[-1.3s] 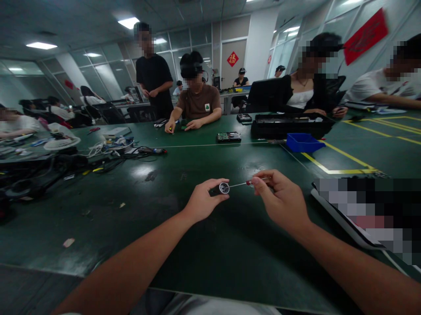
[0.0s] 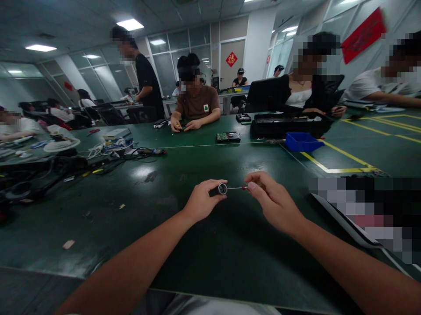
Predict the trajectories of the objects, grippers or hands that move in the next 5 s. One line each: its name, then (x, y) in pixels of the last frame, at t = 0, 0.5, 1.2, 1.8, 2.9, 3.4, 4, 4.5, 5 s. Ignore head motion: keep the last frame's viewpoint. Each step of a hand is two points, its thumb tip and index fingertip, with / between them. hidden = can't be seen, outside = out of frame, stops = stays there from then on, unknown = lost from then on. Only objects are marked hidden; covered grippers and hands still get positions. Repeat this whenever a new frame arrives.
right hand: (249, 183)/(244, 184) (255, 171)/(250, 176) (251, 175)/(250, 180) (246, 186)/(242, 186) (251, 180)/(247, 179) (255, 170)/(252, 177) (257, 176)/(252, 176) (248, 188)/(244, 186) (244, 189)/(240, 188)

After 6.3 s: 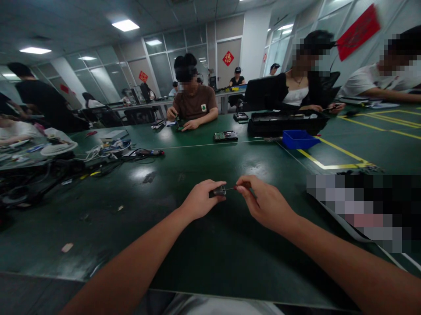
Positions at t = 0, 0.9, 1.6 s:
black cylindrical part with silver rim: (218, 192) (217, 191) (229, 189)
small red-handled screwdriver: (239, 186) (243, 185) (249, 178)
left hand: (224, 198)/(228, 183) (222, 197)/(225, 184) (237, 195)/(232, 192)
right hand: (240, 188)/(236, 187) (244, 185)/(241, 184) (254, 177)/(249, 175)

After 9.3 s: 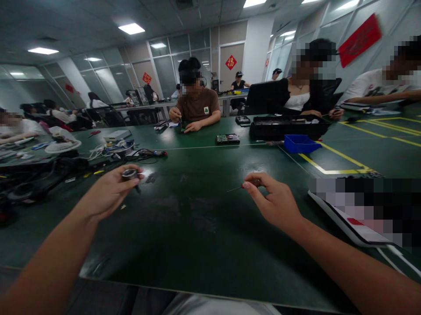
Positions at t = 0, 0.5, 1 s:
small red-handled screwdriver: (245, 186) (257, 189) (250, 187)
black cylindrical part with silver rim: (131, 178) (223, 188) (224, 194)
left hand: (141, 181)/(140, 170) (229, 198)/(232, 183) (232, 203)/(234, 187)
right hand: (245, 184)/(243, 181) (263, 181)/(257, 182) (256, 185)/(251, 183)

